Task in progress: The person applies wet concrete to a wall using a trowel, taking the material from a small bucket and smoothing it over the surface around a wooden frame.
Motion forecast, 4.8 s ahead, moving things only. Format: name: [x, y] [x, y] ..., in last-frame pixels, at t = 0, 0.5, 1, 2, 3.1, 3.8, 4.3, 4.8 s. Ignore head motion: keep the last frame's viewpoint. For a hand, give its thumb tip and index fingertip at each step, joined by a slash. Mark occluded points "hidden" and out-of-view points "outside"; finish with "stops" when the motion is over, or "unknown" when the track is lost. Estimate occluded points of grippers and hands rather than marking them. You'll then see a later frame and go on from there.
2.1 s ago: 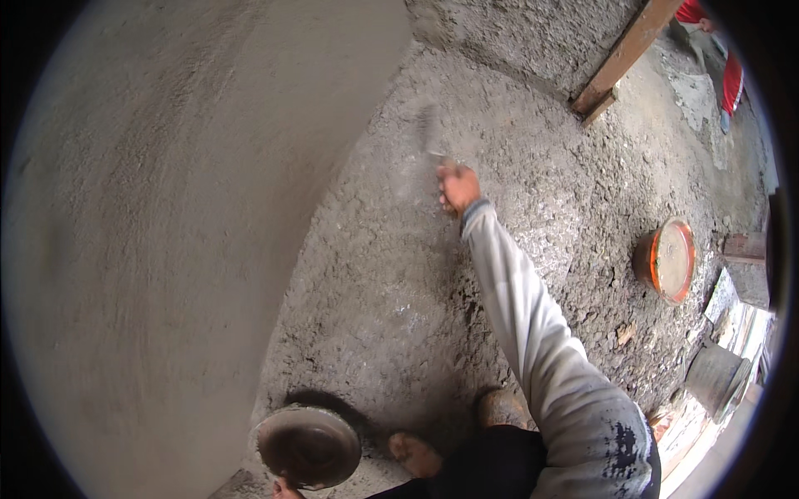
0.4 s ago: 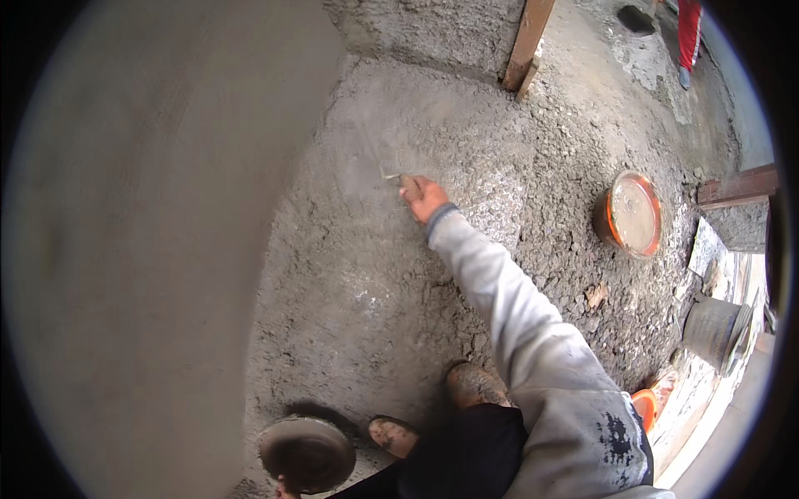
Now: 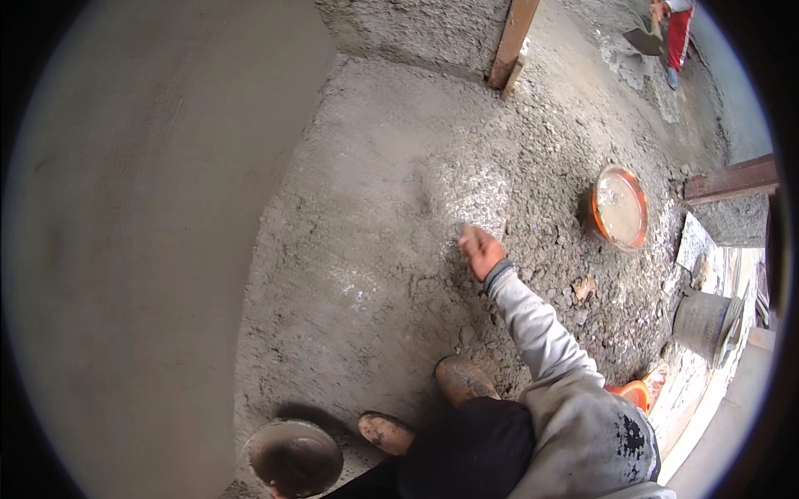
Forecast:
metal trowel with wooden handle: [452, 222] [417, 250] [473, 284] [461, 226] [441, 147] [323, 325] [352, 238] [434, 189]
small cement-caked mortar bucket: [295, 458] [286, 449] [288, 446] [290, 448] [291, 442] [301, 388] [295, 415] [299, 396]
left hand: [271, 477]/[274, 482] [256, 470]/[261, 471] [259, 466]/[260, 470] [259, 469]/[265, 470] [256, 464]/[259, 463] [259, 400]/[265, 401] [257, 426]/[263, 432] [259, 403]/[268, 412]
right hand: [471, 237]/[474, 230] [450, 262]/[454, 252] [501, 301]/[505, 291] [481, 242]/[482, 234] [460, 187]/[464, 168] [372, 326]/[357, 315] [377, 260]/[375, 249] [440, 238]/[436, 240]

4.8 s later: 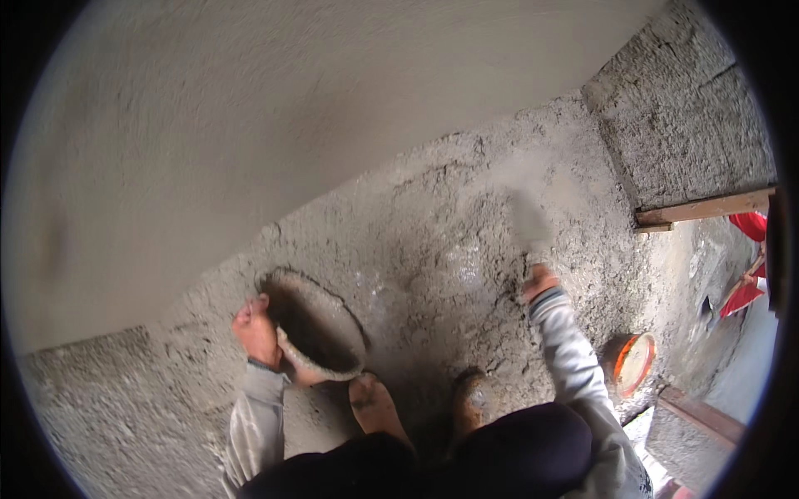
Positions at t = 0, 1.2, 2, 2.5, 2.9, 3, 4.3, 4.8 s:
metal trowel with wooden handle: [533, 237] [466, 243] [492, 190] [432, 232] [484, 185] [441, 213] [380, 258] [444, 223]
small cement-caked mortar bucket: [312, 327] [286, 338] [279, 335] [288, 334] [285, 337] [287, 338] [289, 346] [294, 349]
left hand: [258, 306]/[263, 322] [233, 320]/[239, 330] [228, 320]/[235, 335] [247, 317]/[256, 331] [250, 311]/[258, 336] [251, 311]/[259, 335] [255, 306]/[262, 327] [263, 309]/[267, 331]
right hand: [509, 275]/[503, 273] [445, 302]/[442, 295] [497, 230]/[500, 220] [468, 245]/[467, 249] [504, 216]/[504, 205] [470, 233]/[471, 225] [400, 281]/[400, 274] [424, 280]/[427, 276]

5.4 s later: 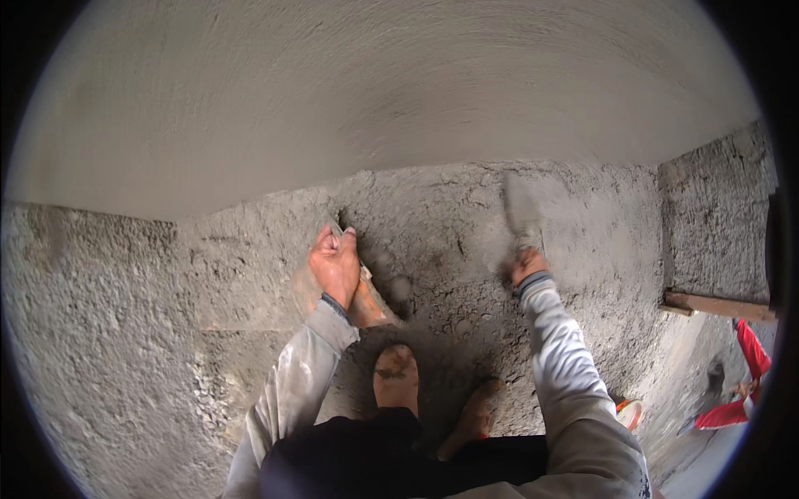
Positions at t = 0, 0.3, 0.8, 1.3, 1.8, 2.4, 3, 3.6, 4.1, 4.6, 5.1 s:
metal trowel with wooden handle: [524, 222] [444, 254] [422, 299] [357, 310] [325, 342] [458, 468] outside hidden hidden outside [506, 489]
small cement-caked mortar bucket: [360, 284] [362, 281] [361, 280] [307, 315] [290, 326] [474, 431] [553, 493] [544, 494] [547, 496] [551, 492] outside
left hand: [348, 231]/[341, 258] [357, 228]/[347, 253] [358, 237]/[337, 228] [265, 339]/[263, 330] [267, 340]/[272, 352] [412, 447]/[384, 474] outside/[536, 493] outside outside/[529, 498] outside/[537, 494] outside
right hand: [508, 269]/[512, 263] [445, 284]/[448, 270] [440, 312]/[443, 307] [359, 362]/[364, 344] [332, 419]/[337, 369] [459, 465]/[444, 458] outside outside outside outside [516, 492]/[506, 483]

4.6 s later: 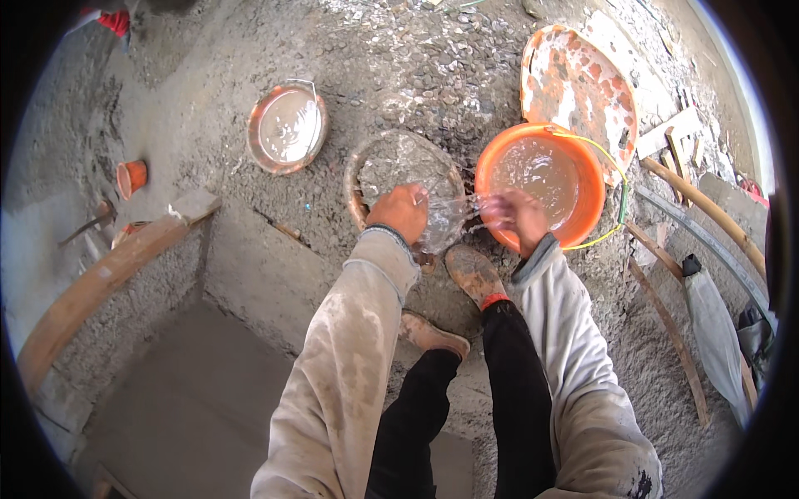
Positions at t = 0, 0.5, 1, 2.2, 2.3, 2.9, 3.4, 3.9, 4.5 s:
metal trowel with wooden handle: [426, 253] [437, 257] [379, 329] [415, 389] [416, 384] [405, 405] [422, 428] [400, 414] [426, 411]
small cement-caked mortar bucket: [404, 185] [401, 208] [332, 370] [423, 414] [418, 409] stops
left hand: [431, 191]/[423, 193] [429, 234]/[424, 254] [342, 399]/[369, 405] [443, 427]/[440, 420] [443, 426]/[439, 418] [449, 407]/[448, 397] [439, 414]/[437, 406] [441, 411]/[438, 403] [446, 404]/[443, 397]
right hand: [526, 189]/[516, 193] [428, 255]/[437, 246] [428, 373]/[406, 339] [418, 391]/[412, 387] [424, 388]/[422, 382] [402, 407]/[403, 402] [398, 431]/[409, 430] [393, 413]/[393, 407] [418, 412]/[426, 409]

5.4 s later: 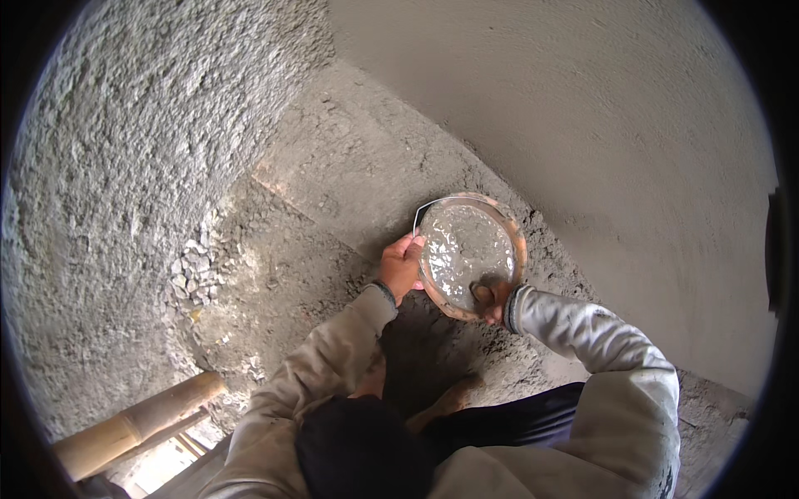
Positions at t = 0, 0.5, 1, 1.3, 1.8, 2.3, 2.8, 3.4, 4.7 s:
metal trowel with wooden handle: [481, 291] [481, 284] [490, 258] [500, 247] [497, 292] [504, 292] [514, 260] [515, 273] [482, 297]
left hand: [420, 240]/[423, 233] [418, 241]/[421, 237] [421, 237]/[424, 232] [423, 235]/[429, 232] [422, 238]/[425, 234] [442, 268]/[433, 260] [444, 263]/[440, 261] [411, 257]/[409, 256] [423, 240]/[426, 248]
right hand: [491, 317]/[485, 305] [534, 279]/[510, 287] [510, 290]/[512, 275] [506, 277]/[512, 273] [498, 314]/[495, 305] [509, 321]/[509, 312] [533, 319]/[542, 299] [530, 298]/[529, 288] [480, 320]/[487, 316]

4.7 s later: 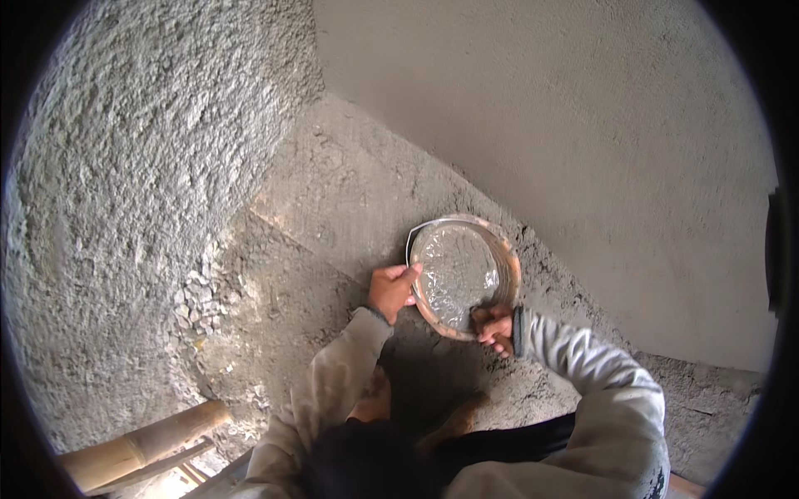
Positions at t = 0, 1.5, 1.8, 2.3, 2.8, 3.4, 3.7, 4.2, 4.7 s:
metal trowel with wooden handle: [481, 314] [497, 301] [479, 314] [514, 249] [470, 311] [484, 290] [486, 275] [508, 293] [464, 306]
left hand: [419, 264]/[422, 271] [418, 266]/[424, 273] [417, 267]/[421, 276] [419, 266]/[424, 269] [414, 265]/[416, 272] [412, 264]/[411, 271] [413, 263]/[412, 270] [414, 265]/[414, 272] [408, 269]/[407, 275]
right hand: [481, 338]/[487, 333] [496, 322]/[498, 317] [489, 336]/[485, 334] [530, 281]/[537, 275] [476, 335]/[472, 328] [490, 302]/[493, 299] [490, 292]/[495, 294] [507, 303]/[502, 297] [475, 310]/[469, 311]

